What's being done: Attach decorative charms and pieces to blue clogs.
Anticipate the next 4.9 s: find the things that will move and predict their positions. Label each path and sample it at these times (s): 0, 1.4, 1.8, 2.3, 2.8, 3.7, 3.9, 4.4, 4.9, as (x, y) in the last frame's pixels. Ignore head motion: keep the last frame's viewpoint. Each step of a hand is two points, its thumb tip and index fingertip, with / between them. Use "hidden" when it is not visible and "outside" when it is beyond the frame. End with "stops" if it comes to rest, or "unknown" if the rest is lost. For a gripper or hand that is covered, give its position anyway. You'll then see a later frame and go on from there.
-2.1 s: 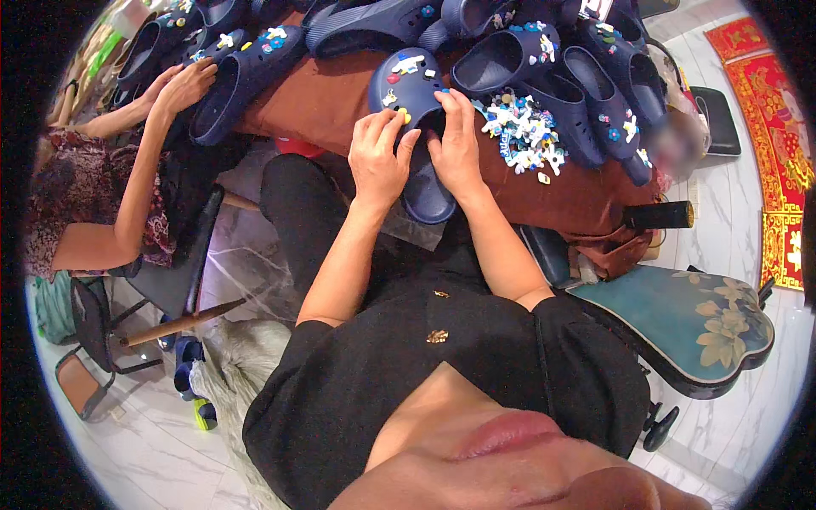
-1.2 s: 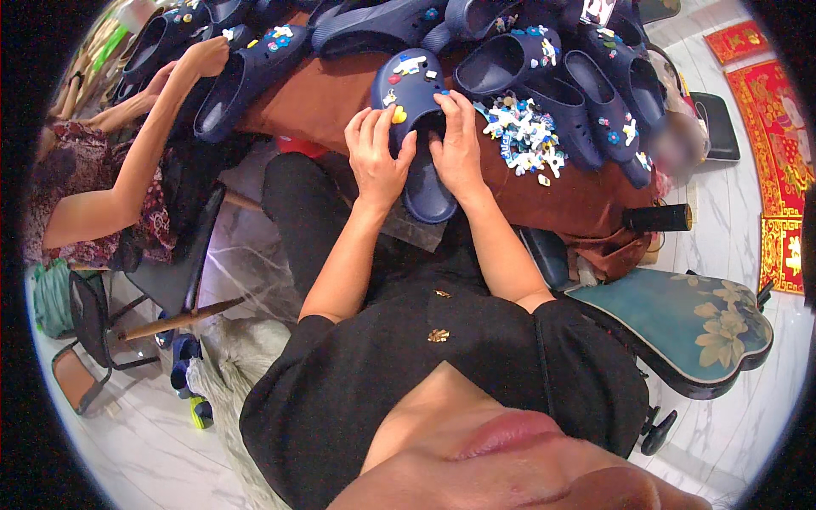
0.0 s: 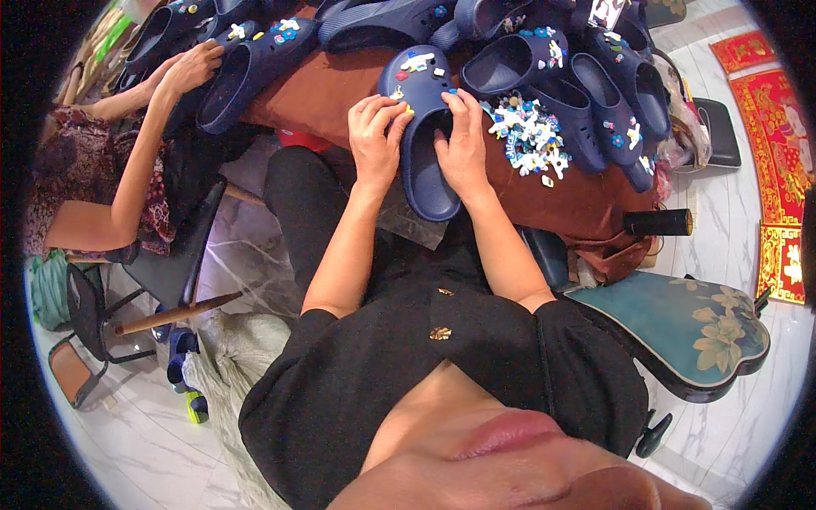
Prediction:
navy clog with yellow heart charm: (423, 127) (424, 128) (423, 128) (424, 127) (423, 128) (427, 127) (429, 124) (450, 101) (418, 82)
left hand: (408, 116)/(404, 107) (404, 119)/(402, 109) (402, 119)/(400, 110) (399, 121)/(397, 108) (399, 123)/(397, 112) (367, 115)/(368, 104) (377, 119)/(378, 109) (425, 146)/(402, 99) (392, 152)/(372, 114)
right hand: (441, 134)/(447, 96) (440, 133)/(445, 97) (442, 133)/(446, 97) (441, 133)/(445, 97) (441, 134)/(446, 97) (444, 150)/(469, 117) (451, 151)/(472, 116) (465, 119)/(505, 95) (439, 137)/(463, 100)

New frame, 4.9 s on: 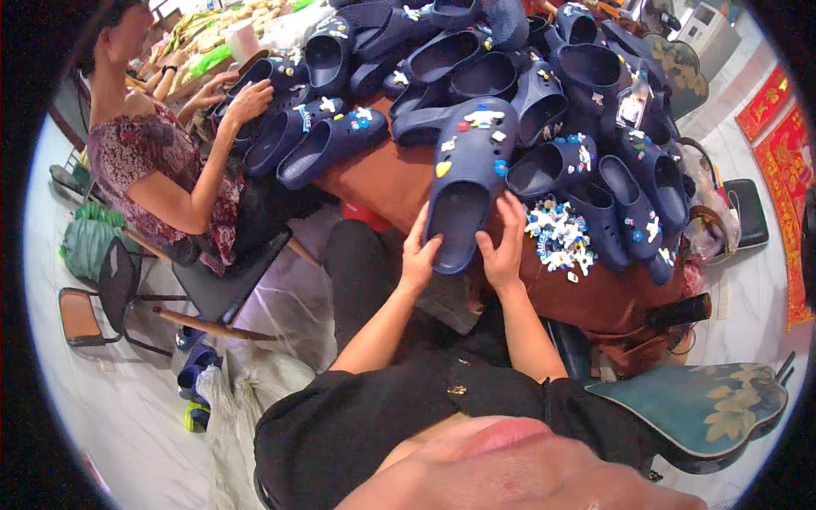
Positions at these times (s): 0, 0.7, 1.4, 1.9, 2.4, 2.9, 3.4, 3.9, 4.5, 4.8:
navy clog with yellow heart charm: (468, 182) (411, 77) outside hidden hidden hidden hidden hidden hidden hidden
navy clog with Alice charm: hidden hidden hidden hidden hidden hidden (473, 68) (444, 182) stops
navy clog with yellow and white charms: (589, 74) (589, 74) (589, 74) (589, 74) (589, 74) (589, 74) (589, 74) (595, 141) (627, 89) (596, 56)
left hand: (441, 239)/(428, 205) (389, 123)/(386, 102) outside outside (543, 17)/(534, 14) outside (450, 28)/(450, 20) (417, 187)/(415, 167) (424, 201)/(422, 168) (423, 199)/(421, 168)
right hand: (480, 230)/(501, 200) (482, 252)/(483, 240) (478, 257)/(480, 245) (476, 261)/(478, 248) (472, 264)/(474, 250) (475, 262)/(476, 249) (572, 200)/(584, 178) (606, 154)/(623, 162) (620, 71)/(631, 57) (589, 69)/(588, 48)

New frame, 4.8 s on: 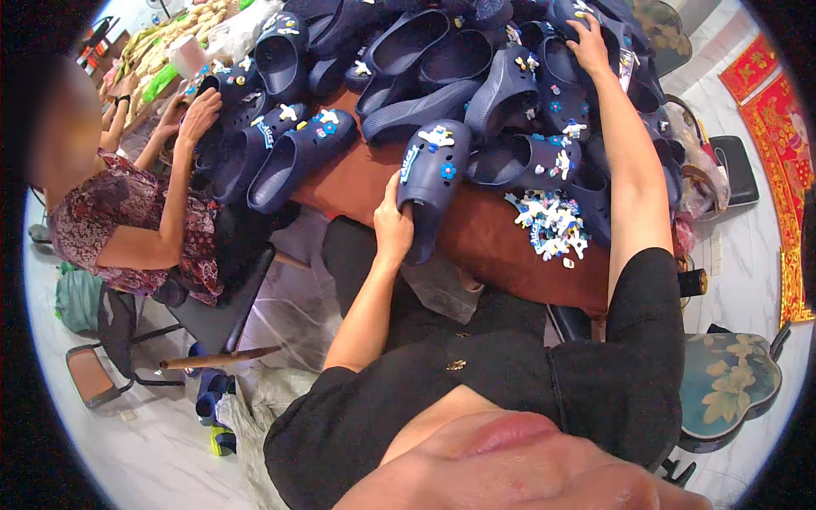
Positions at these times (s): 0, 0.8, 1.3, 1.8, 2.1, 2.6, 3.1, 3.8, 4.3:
navy clog with Alice charm: (430, 185) (424, 181) (421, 182) (424, 182) (427, 184) (447, 219) (429, 232) stops
navy clog with yellow and white charms: (576, 23) (571, 54) (577, 33) (540, 33) hidden hidden hidden hidden hidden
small bunch of blue and white charms: (430, 149) (425, 145) (422, 144) (423, 147) (426, 144) (444, 176) (409, 191) (410, 194) (409, 202)
left hand: (406, 201)/(399, 170) (401, 197)/(395, 173) (399, 197)/(393, 174) (400, 202)/(393, 175) (405, 202)/(394, 172) (431, 247)/(411, 208) (414, 237)/(392, 202) stops
right hand: (571, 39)/(570, 16) (573, 76)/(572, 48) (593, 47)/(595, 30) (548, 43)/(554, 19) (534, 57)/(542, 31) (476, 167)/(475, 147) (414, 190)/(412, 171) (414, 182)/(408, 176) (404, 203)/(408, 188)

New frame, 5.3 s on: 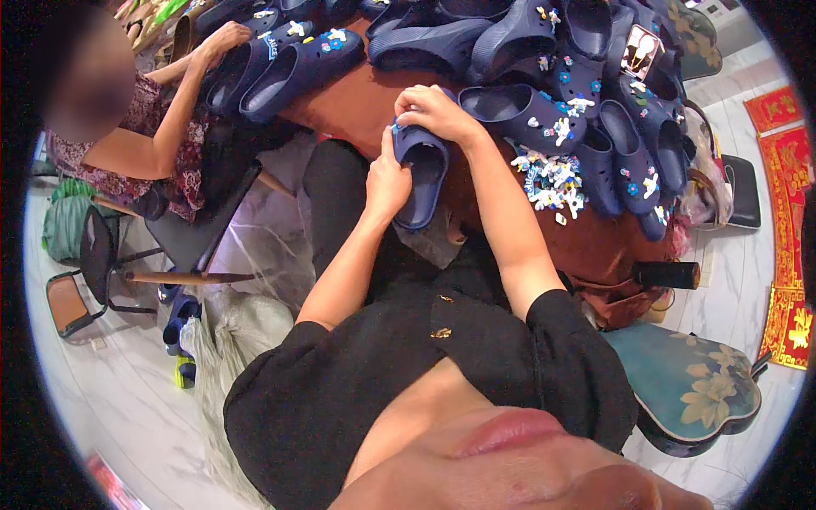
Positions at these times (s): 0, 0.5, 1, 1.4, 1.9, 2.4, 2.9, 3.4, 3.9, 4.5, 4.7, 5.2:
navy clog with Alice charm: (421, 162) (419, 161) (420, 155) (425, 153) (423, 154) (418, 149) (428, 141) stops
small bunch of blue and white charms: (400, 124) (402, 114) (424, 99) (455, 103) (446, 107) (470, 128) (492, 149) stops
left hand: (406, 165)/(384, 127) (405, 165)/(384, 127) (405, 165)/(386, 125) (406, 165)/(386, 126) (406, 166)/(386, 127) (405, 157)/(383, 120) (422, 154)/(391, 115) (417, 152)/(389, 114) (411, 159)/(385, 117) (419, 151)/(385, 115) (422, 155)/(385, 117) (405, 170)/(371, 125)
right hand: (398, 125)/(402, 118) (399, 114)/(402, 108) (430, 90)/(432, 89) (460, 86)/(463, 88) (451, 93)/(455, 91) (475, 127)/(476, 124) (488, 168)/(486, 146) (667, 80)/(659, 58) (665, 79)/(651, 54) (677, 101)/(681, 78) (674, 127)/(685, 108) (656, 121)/(674, 106)

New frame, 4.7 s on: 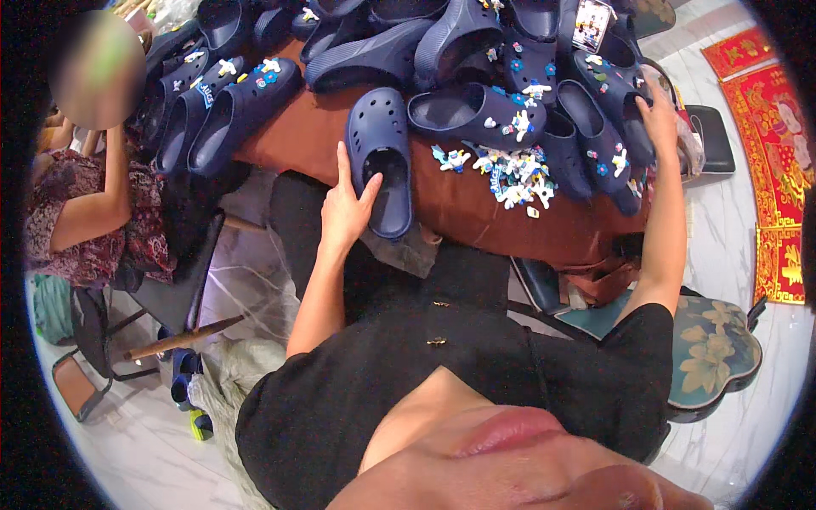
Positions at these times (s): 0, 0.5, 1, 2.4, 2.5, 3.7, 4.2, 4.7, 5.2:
navy clog with green charm: (618, 99) (612, 89) (618, 32) (555, 76) stops
navy clog with flower and bunny charms: (478, 115) (478, 115) (478, 115) (478, 115) (478, 115) (478, 115) (479, 115) (523, 20) hidden
left hand: (380, 178)/(335, 144) (366, 199)/(322, 159) (376, 196)/(338, 155) (362, 202)/(337, 165) (358, 201)/(336, 165) (380, 135)/(384, 136) (380, 157)/(387, 157) (394, 155)/(396, 151) (398, 158)/(401, 155)
right hand: (637, 96)/(647, 75) (616, 92)/(634, 74) (618, 33)/(649, 25) (510, 71)/(526, 42) (517, 81)/(531, 54) (514, 183)/(513, 172) (468, 140)/(467, 116) (555, 68)/(574, 56) outside

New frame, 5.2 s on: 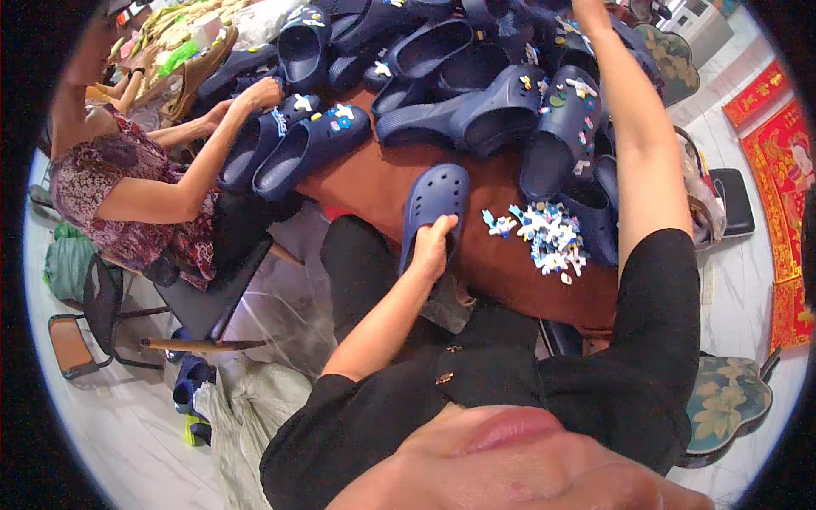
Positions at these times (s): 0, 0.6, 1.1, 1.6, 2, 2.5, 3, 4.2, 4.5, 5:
navy clog with green charm: (561, 130) (561, 130) (563, 135) (581, 93) hidden hidden hidden hidden hidden hidden
navy clog with white charm: hidden hidden hidden hidden hidden hidden (483, 63) (373, 37) (350, 68) hidden
right hand: outside (580, 83)/(570, 55) (579, 144)/(585, 111) (625, 74)/(627, 44) outside outside (515, 28)/outside outside (360, 60)/(354, 21) (526, 147)/(512, 130)

